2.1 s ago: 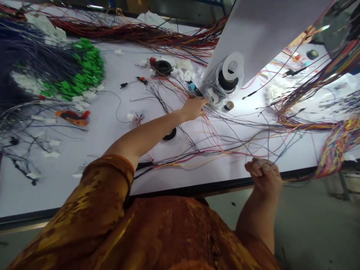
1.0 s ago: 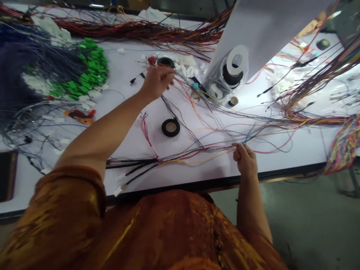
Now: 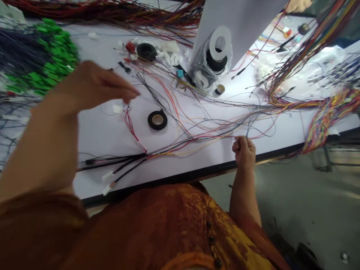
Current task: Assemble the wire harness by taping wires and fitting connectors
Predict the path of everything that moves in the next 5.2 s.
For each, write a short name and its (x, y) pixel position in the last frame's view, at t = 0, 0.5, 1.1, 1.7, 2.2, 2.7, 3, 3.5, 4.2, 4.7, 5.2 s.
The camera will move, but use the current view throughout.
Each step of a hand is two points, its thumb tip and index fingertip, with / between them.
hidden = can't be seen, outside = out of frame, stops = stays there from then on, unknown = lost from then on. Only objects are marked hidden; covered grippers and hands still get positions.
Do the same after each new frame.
black tape roll: (157, 120) (157, 120) (157, 120) (157, 120) (157, 120) (157, 120) (157, 120) (157, 120) (157, 120) (157, 120) (132, 123)
blue wire with blue connector: (247, 131) (156, 165) (143, 178) (143, 200) (136, 192) (101, 175) (99, 172) (63, 180) (69, 183) (100, 168) (93, 172)
branched wire harness with white connectors: (177, 146) (177, 146) (177, 146) (174, 146) (171, 149) (162, 152) stops
left hand: (133, 90)/(135, 93) (80, 198)/(83, 193) (76, 199)/(90, 206) (102, 213)/(108, 220) (89, 209)/(100, 212) (52, 185)/(77, 185) (54, 179)/(77, 178) (44, 181)/(62, 176) (58, 186)/(69, 179) (56, 178)/(62, 176) (42, 181)/(58, 178)
right hand: (240, 135)/(236, 140) (212, 131)/(212, 137) (192, 117)/(205, 101) (132, 153)/(136, 153) (132, 153)/(132, 152) (80, 149)/(84, 151) (45, 163)/(55, 163) (63, 177)/(72, 177) (68, 181)/(79, 182) (139, 125)/(146, 125) (126, 125)/(126, 116)

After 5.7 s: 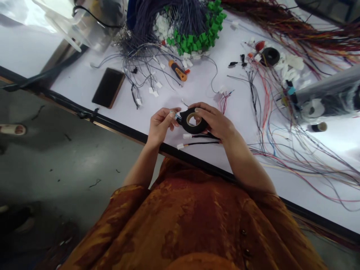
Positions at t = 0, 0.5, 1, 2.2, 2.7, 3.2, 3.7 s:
black tape roll: (194, 120) (184, 117) (189, 127) (208, 115) (209, 118) (210, 120) (220, 126)
blue wire with blue connector: (179, 116) (187, 123) (193, 127) (202, 131) (207, 130) (201, 119) (206, 119)
left hand: (175, 111)/(174, 117) (178, 109)/(175, 114) (177, 106)/(174, 111) (201, 128)/(199, 128) (205, 130)/(205, 131) (200, 113)/(197, 117) (209, 126)/(204, 126)
right hand: (193, 109)/(189, 109) (183, 134)/(185, 123) (193, 138)/(193, 127) (210, 114)/(209, 108) (215, 111)/(213, 110) (214, 138)/(217, 124) (219, 127)/(224, 119)

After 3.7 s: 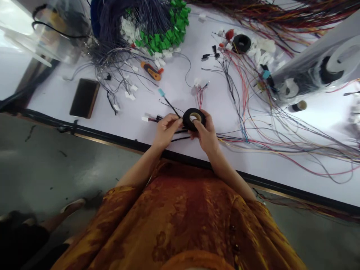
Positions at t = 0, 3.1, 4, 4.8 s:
black tape roll: (194, 119) (218, 112) stops
blue wire with blue connector: (179, 115) hidden (174, 138) (174, 138)
orange wire with orange connector: (245, 96) (245, 96) (253, 115) outside
left hand: (182, 121)/(179, 121) (237, 132)/(236, 128) (256, 113)/(253, 116) (265, 126)/(260, 112)
right hand: (194, 121)/(200, 112) (266, 135)/(262, 137) (263, 119)/(262, 121) outside

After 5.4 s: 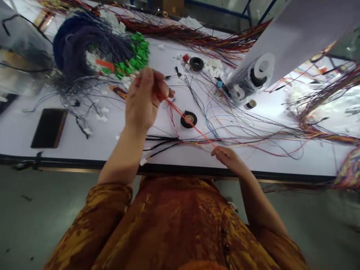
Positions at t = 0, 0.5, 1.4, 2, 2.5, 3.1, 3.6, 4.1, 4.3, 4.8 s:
orange wire with orange connector: (191, 124) (163, 118) (151, 129) (151, 129) (161, 130) (178, 128) (172, 124) (166, 142) (164, 149) (131, 150)
left hand: (146, 66)/(161, 79) (86, 88)/(102, 105) (84, 118)/(85, 119) (67, 117)/(69, 119) (96, 131)/(91, 128) (207, 136)/(203, 134) unknown
right hand: (214, 150)/(212, 156) (218, 127)/(222, 132) (205, 133)/(207, 138) (200, 134)/(205, 138) (212, 121)/(215, 129) (202, 134)/(200, 135) (212, 138)/(212, 136) (223, 114)/(221, 116) (213, 118)/(216, 118) (158, 132)/(156, 124)

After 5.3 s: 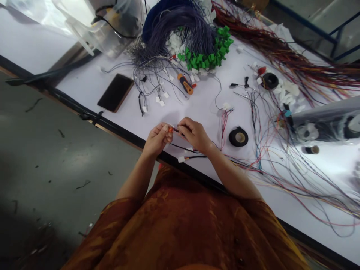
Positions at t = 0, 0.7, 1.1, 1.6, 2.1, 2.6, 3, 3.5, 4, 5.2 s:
black tape roll: (238, 137) (238, 137) (238, 137) (238, 137) (238, 137) (236, 138) (195, 131) (190, 139) (197, 128) (194, 126)
orange wire with orange connector: (172, 131) (176, 136) (179, 138) (181, 140) (180, 138) (196, 141) (180, 129) (179, 129) (185, 130) (202, 139)
left hand: (168, 126)/(170, 130) (174, 130)/(175, 134) (177, 133)/(177, 136) (178, 135)/(178, 138) (178, 135)/(180, 135) (170, 124)/(173, 127) (175, 122)/(178, 124) (177, 120)/(179, 122) (182, 124)/(182, 124) (197, 133)/(196, 136)
right hand: (178, 127)/(180, 130) (181, 135)/(182, 140) (181, 136)/(182, 141) (184, 137)/(185, 143) (182, 138)/(181, 142) (242, 137)/(247, 134) (198, 122)/(196, 121) (188, 139)/(189, 132) (197, 130)/(195, 126) (200, 150)/(204, 136)

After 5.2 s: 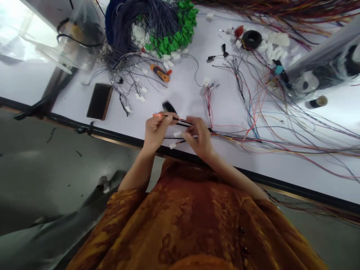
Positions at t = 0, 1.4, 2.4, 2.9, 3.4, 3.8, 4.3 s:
black tape roll: (170, 110) (201, 106) (194, 122) (192, 123) (206, 116) (216, 111) (225, 112)
orange wire with orange connector: (180, 120) (187, 118) (184, 116) (179, 119) (174, 123) (177, 124) (170, 122)
left hand: (172, 115)/(174, 119) (180, 113)/(179, 117) (192, 120)/(187, 123) (188, 123)/(186, 125) (184, 120)/(180, 127) (181, 120)/(180, 121) (173, 123)/(171, 128)
right hand: (181, 131)/(183, 118) (195, 116)/(198, 109) (187, 127)/(185, 118) (186, 129)/(187, 123) (176, 144)/(177, 149) (201, 111)/(208, 102) (177, 124)/(176, 126)

